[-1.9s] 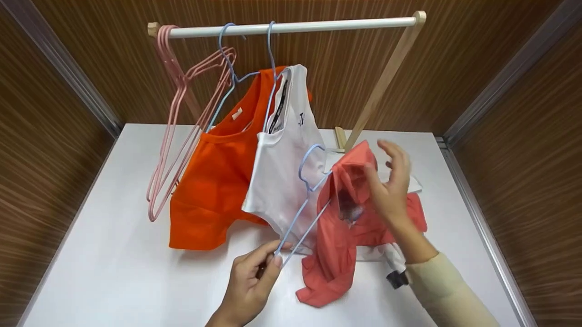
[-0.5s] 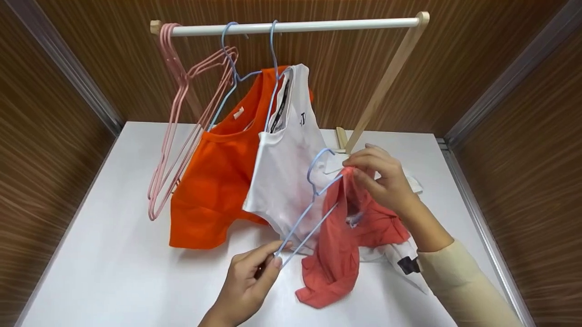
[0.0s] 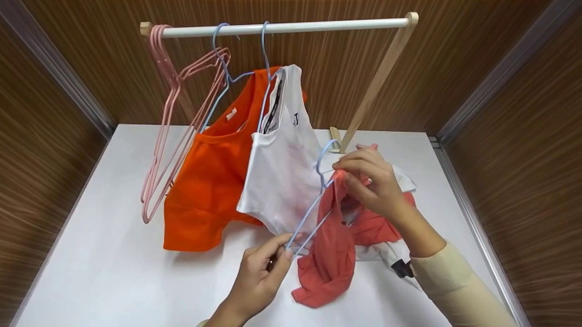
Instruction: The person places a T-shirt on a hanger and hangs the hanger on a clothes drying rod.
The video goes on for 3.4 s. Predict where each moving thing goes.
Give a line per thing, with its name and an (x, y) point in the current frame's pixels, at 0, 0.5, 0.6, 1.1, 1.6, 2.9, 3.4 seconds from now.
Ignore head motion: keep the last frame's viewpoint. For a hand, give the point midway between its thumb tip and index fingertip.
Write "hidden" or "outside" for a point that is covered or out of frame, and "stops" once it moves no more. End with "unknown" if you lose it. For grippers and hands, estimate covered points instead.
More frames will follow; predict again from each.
light blue hanger: (323, 193) (329, 194) (333, 196) (352, 199) (356, 192) (356, 185) (358, 183)
coral red T-shirt: (344, 229) (342, 235) (342, 235) (351, 233) (360, 227) (356, 226) (354, 224)
left hand: (300, 242) (311, 242) (316, 240) (322, 228) (361, 239) (333, 254) (328, 266)
right hand: (343, 170) (335, 185) (335, 186) (358, 169) (363, 165) (366, 158) (373, 152)

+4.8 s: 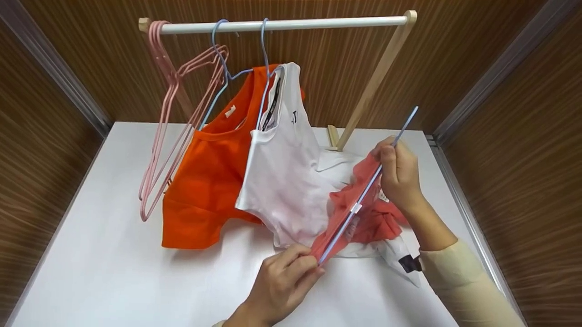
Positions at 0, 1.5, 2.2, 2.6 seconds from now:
light blue hanger: (368, 188) (344, 198) stops
left hand: (324, 266) (326, 237) (323, 240) (323, 242)
right hand: (384, 147) (347, 179) (355, 170) (365, 164)

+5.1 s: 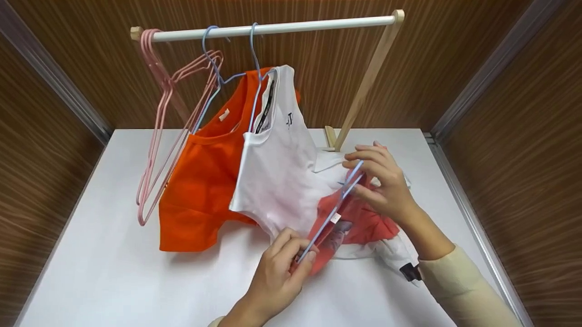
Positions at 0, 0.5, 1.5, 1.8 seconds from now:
right hand: (352, 174) (377, 155) (389, 142) unknown

